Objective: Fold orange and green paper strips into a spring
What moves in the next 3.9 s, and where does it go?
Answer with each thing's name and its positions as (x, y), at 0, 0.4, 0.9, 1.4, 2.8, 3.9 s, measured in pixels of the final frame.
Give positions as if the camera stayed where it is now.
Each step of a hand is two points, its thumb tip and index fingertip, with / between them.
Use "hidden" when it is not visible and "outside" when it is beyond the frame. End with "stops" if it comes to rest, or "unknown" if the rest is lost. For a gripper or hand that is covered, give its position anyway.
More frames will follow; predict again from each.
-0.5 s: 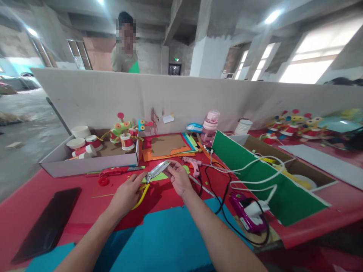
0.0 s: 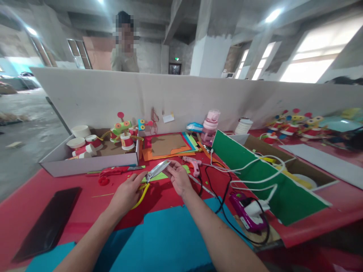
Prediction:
scissors with red and yellow handles: (146, 181) (146, 181) (146, 181) (98, 189) (104, 189) (104, 189)
folded paper spring: (168, 164) (168, 164) (168, 164) (159, 173) (155, 175) (149, 176)
left hand: (141, 186)/(147, 172) (140, 187)/(147, 173) (138, 186)/(146, 174) (98, 190)/(101, 183) (152, 173)/(154, 169) (148, 177)/(149, 179)
right hand: (166, 166)/(168, 162) (166, 166)/(168, 163) (166, 166)/(169, 163) (160, 172)/(161, 167) (156, 175)/(158, 172) (150, 177)/(151, 177)

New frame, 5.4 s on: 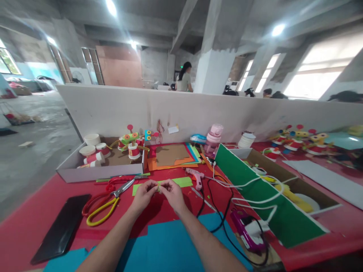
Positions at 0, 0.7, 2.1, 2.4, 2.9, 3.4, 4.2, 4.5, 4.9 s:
folded paper spring: (159, 187) (158, 187) (161, 183) (161, 182) (163, 185) (163, 182) (159, 181) (158, 163) hidden
left hand: (159, 186)/(159, 187) (158, 188)/(160, 181) (155, 185)/(155, 181) (156, 186)/(156, 176) (159, 188)/(159, 184) (157, 185)/(157, 181) (155, 183)/(153, 181) (155, 167)/(156, 166) (160, 157)/(162, 160)
right hand: (160, 185)/(161, 185) (162, 187)/(160, 184) (170, 177)/(166, 180) (166, 182)/(165, 181) (162, 189)/(162, 181) (166, 185)/(165, 178) (168, 183)/(167, 176) (180, 177)/(174, 168) (179, 178)/(175, 166)

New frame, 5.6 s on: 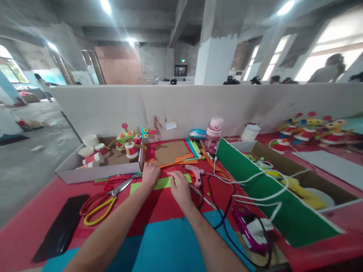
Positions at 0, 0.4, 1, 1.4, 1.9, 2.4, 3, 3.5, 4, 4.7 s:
wide orange paper sheet: (172, 162) (176, 159) (162, 187) (156, 218) (155, 210) (153, 212) (157, 212) (152, 213) (149, 210) (146, 220)
left hand: (157, 168)/(157, 170) (165, 162)/(164, 163) (133, 206)/(138, 206) (115, 239)/(125, 231) (131, 222)/(144, 214) (127, 221)/(140, 217) (126, 221)/(140, 216) (125, 222)/(138, 218) (125, 211)/(127, 215) (141, 198)/(144, 201)
right hand: (174, 177)/(167, 173) (172, 178)/(166, 176) (154, 201)/(152, 180) (162, 226)/(153, 219) (169, 219)/(157, 209) (147, 239)/(150, 212) (174, 206)/(176, 192) (166, 218)/(166, 200) (179, 200)/(181, 207) (174, 206)/(175, 209)

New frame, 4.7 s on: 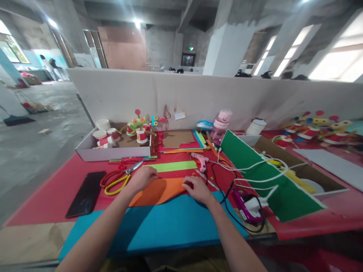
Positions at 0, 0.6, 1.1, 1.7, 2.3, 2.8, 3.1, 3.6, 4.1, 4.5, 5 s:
wide orange paper sheet: (162, 190) (164, 195) (164, 195) (164, 195) (164, 195) (164, 195) (164, 195) (163, 197) (163, 181) stops
left hand: (153, 176)/(156, 179) (156, 176)/(159, 180) (155, 177)/(158, 182) (157, 173)/(159, 176) (159, 174)/(161, 178) (141, 182)/(143, 183) (161, 206)/(159, 211) (149, 212)/(162, 202) (153, 191)/(159, 186) (150, 188)/(154, 189) (142, 179)/(147, 180)
right hand: (183, 184)/(183, 187) (161, 184)/(164, 183) (159, 186)/(161, 184) (164, 179)/(164, 181) (173, 168)/(173, 172) (167, 171)/(168, 175) (169, 171)/(169, 175) (171, 176)/(169, 178) (166, 191)/(161, 181) (173, 186)/(171, 187) (180, 180)/(185, 186)

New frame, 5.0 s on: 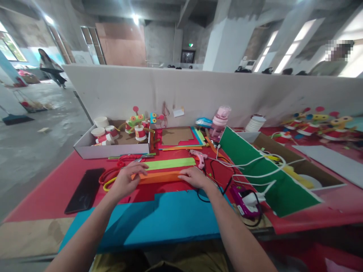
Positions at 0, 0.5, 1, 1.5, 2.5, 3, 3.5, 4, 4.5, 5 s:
left hand: (140, 175)/(146, 176) (156, 156)/(160, 155) (155, 157)/(154, 160) (161, 160)/(156, 164) (163, 161)/(158, 166) (159, 159)/(157, 163) (159, 158)/(156, 163) (161, 160)/(161, 162) (160, 157)/(158, 163) (158, 155)/(157, 162)
right hand: (179, 176)/(183, 182) (179, 176)/(184, 181) (173, 173)/(175, 175) (158, 159)/(160, 160) (166, 160)/(164, 163) (163, 157)/(162, 159) (164, 159)/(162, 161) (161, 161)/(163, 163) (160, 161)/(163, 163) (164, 157)/(164, 160)

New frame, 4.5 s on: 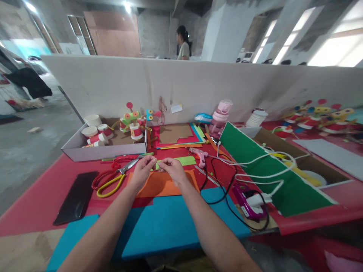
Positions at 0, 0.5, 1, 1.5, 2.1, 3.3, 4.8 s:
left hand: (158, 158)/(155, 165) (155, 157)/(154, 164) (156, 159)/(160, 163) (158, 162)/(156, 165) (159, 164)/(155, 166) (159, 163)/(154, 166) (149, 157)/(148, 164)
right hand: (158, 163)/(160, 165) (162, 158)/(162, 161) (158, 161)/(159, 160) (175, 149)/(175, 162) (158, 163)/(162, 164) (159, 162)/(159, 162) (161, 160)/(162, 162)

